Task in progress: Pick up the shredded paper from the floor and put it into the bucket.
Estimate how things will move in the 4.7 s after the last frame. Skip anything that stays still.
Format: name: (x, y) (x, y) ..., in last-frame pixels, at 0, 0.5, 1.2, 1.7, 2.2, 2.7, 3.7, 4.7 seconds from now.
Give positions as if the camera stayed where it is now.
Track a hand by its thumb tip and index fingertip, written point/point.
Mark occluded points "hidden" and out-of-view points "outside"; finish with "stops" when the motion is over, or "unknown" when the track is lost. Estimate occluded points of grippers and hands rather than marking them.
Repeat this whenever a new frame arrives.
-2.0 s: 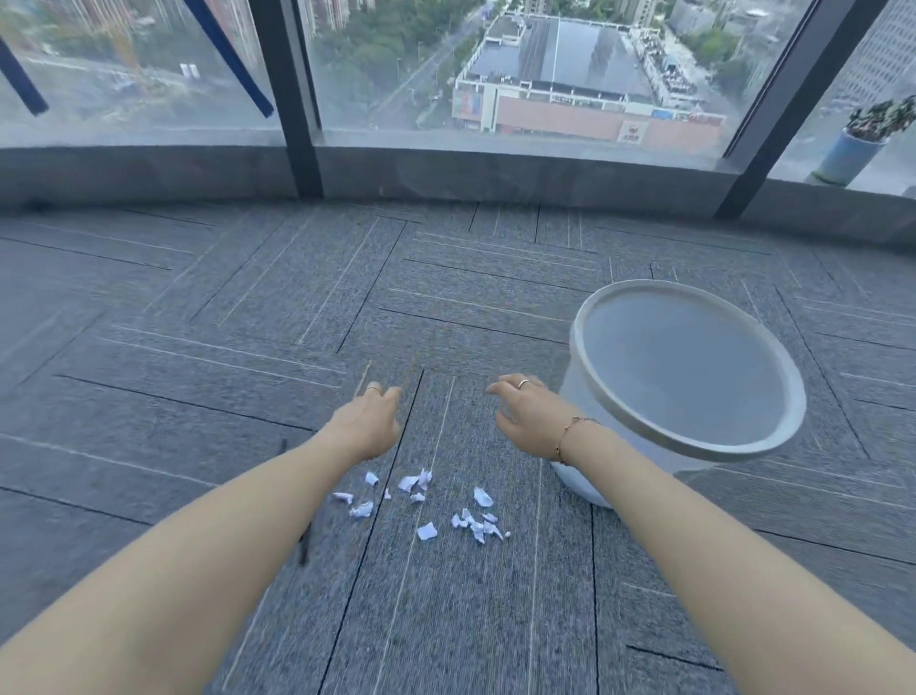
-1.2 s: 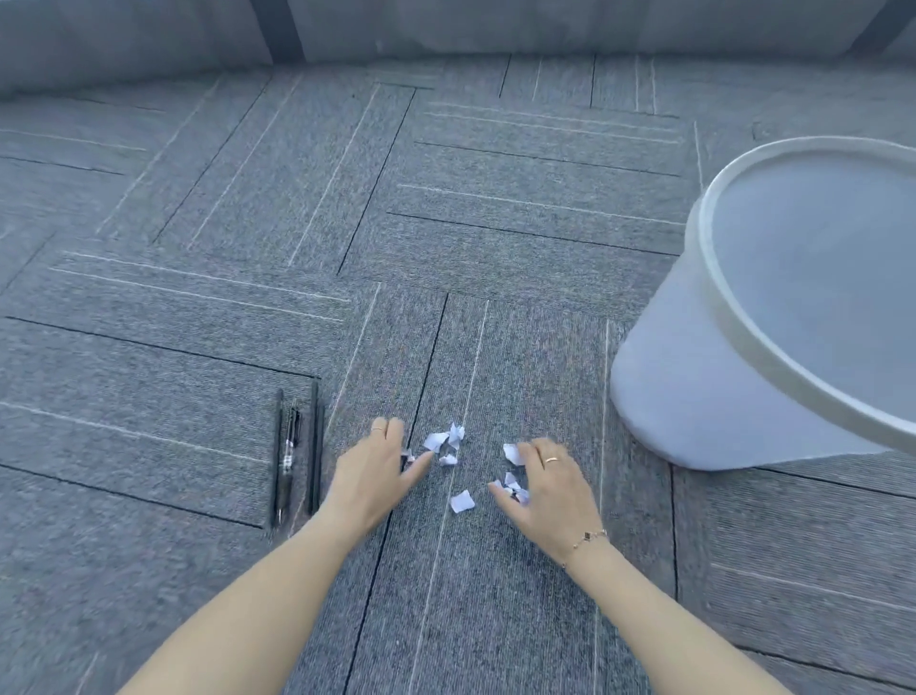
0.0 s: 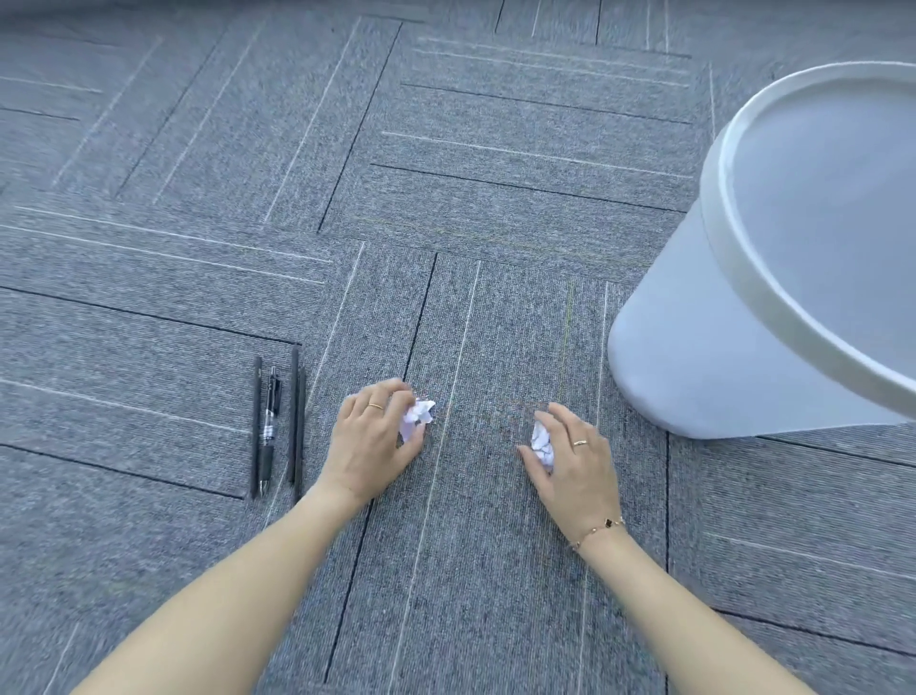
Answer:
white shredded paper scraps: (417, 416) (422, 415) (383, 412) (374, 413) (376, 410) (373, 398) (376, 403) hidden
left hand: (422, 424)/(407, 405) (446, 422)/(410, 388) (392, 361)/(385, 387) (369, 436)/(356, 449) (339, 432)/(336, 444) (328, 404)/(323, 414) (352, 404)/(354, 415) (371, 402)/(368, 403)
right hand: (524, 446)/(539, 418) (512, 442)/(545, 420) (519, 399)/(540, 414) (489, 417)/(508, 434) (447, 425)/(461, 425) (353, 404)/(384, 390) (453, 393)/(467, 405) (521, 434)/(545, 434)

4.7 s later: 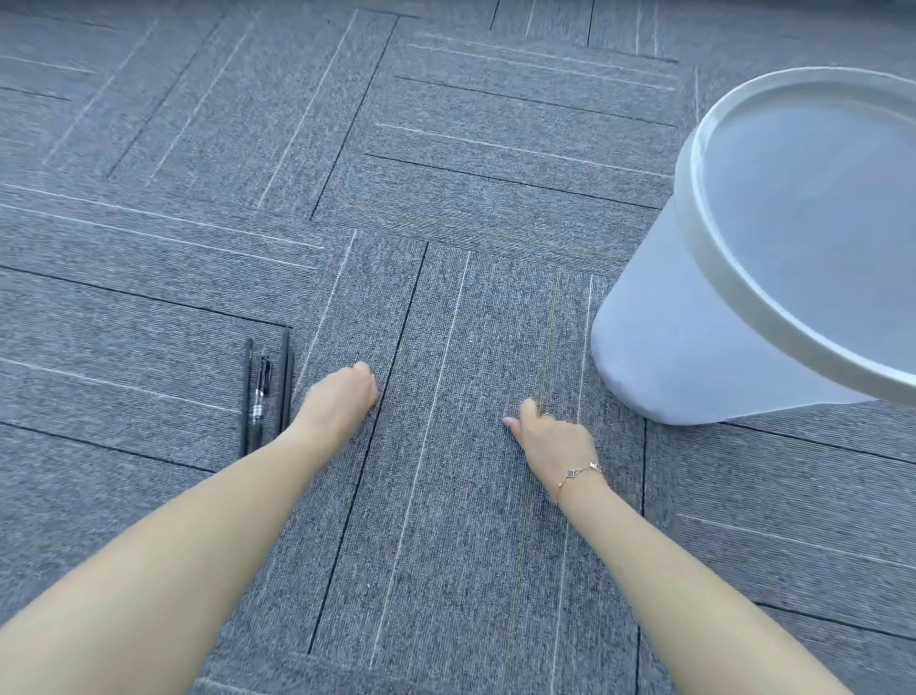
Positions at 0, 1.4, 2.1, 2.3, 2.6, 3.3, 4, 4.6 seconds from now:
left hand: (361, 385)/(357, 385) (383, 395)/(376, 418) (369, 396)/(368, 417) (369, 365)/(360, 390) (403, 268)/(392, 293) (858, 166)/(842, 176) (788, 218)/(755, 223) (799, 215)/(760, 210)
right hand: (506, 418)/(529, 418) (548, 421)/(556, 435) (548, 421)/(555, 431) (561, 382)/(574, 399) (558, 301)/(579, 329) outside (881, 237)/(871, 242) outside/(871, 255)

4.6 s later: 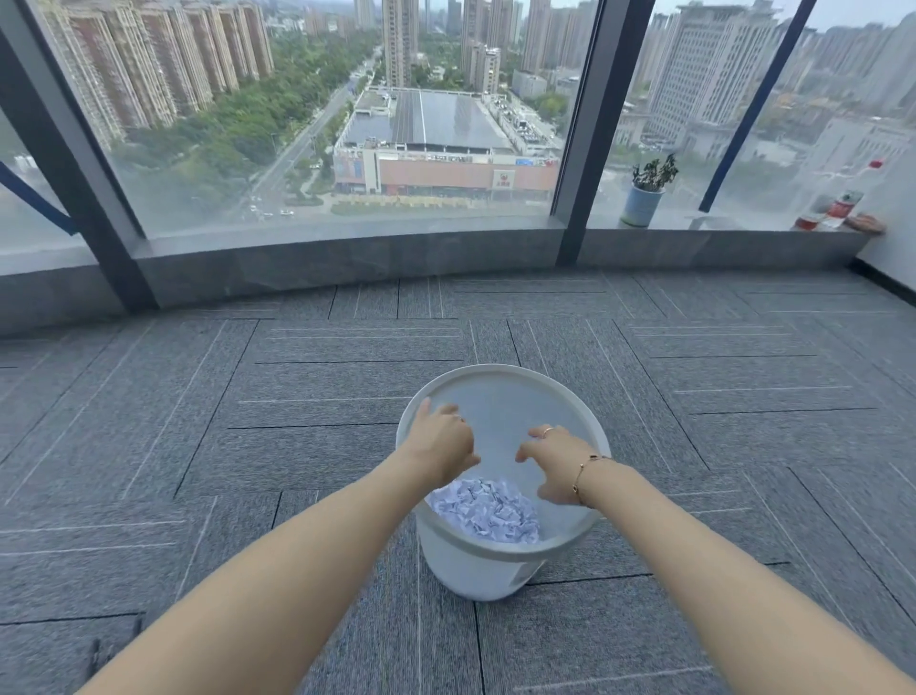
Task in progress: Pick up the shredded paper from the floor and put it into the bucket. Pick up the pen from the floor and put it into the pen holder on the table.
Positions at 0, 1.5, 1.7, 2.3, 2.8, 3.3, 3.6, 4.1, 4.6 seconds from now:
slim black pen: outside outside outside outside outside outside (68, 685) (98, 668) (134, 655)
black and clear click pen: outside outside outside outside outside outside outside outside (140, 657)
slim black pen: outside outside outside outside outside outside outside (237, 689) (282, 597)
slim black pen: outside outside outside outside outside outside outside outside (285, 598)
left hand: (470, 450)/(459, 446) outside outside outside (94, 684)/outside outside outside outside/(83, 690) (151, 623)/(147, 621)
right hand: (540, 476)/(521, 460) (180, 681)/outside (165, 677)/(164, 685) (131, 688)/outside (157, 676)/(175, 684) (131, 657)/(155, 650) (134, 669)/(156, 652) (205, 688)/(230, 655) (262, 579)/(274, 580)

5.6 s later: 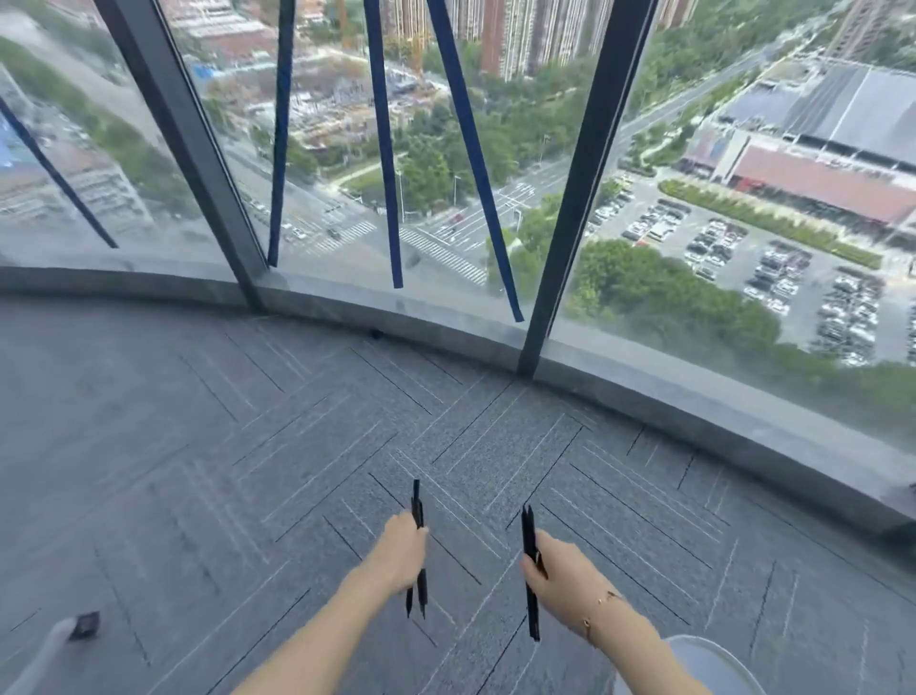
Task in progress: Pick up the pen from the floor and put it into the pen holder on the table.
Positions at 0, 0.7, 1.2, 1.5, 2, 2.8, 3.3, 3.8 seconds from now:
slim black pen: (412, 552) outside hidden hidden hidden hidden hidden hidden
black and clear click pen: (419, 556) outside hidden hidden hidden hidden hidden hidden
slim black pen: (528, 570) (315, 564) outside hidden hidden hidden hidden hidden
slim black pen: (534, 573) (321, 569) outside hidden hidden hidden hidden hidden
left hand: (420, 524)/(418, 542) (57, 658)/(67, 664) unknown
right hand: (522, 554)/(529, 568) (289, 551)/(312, 555) unknown

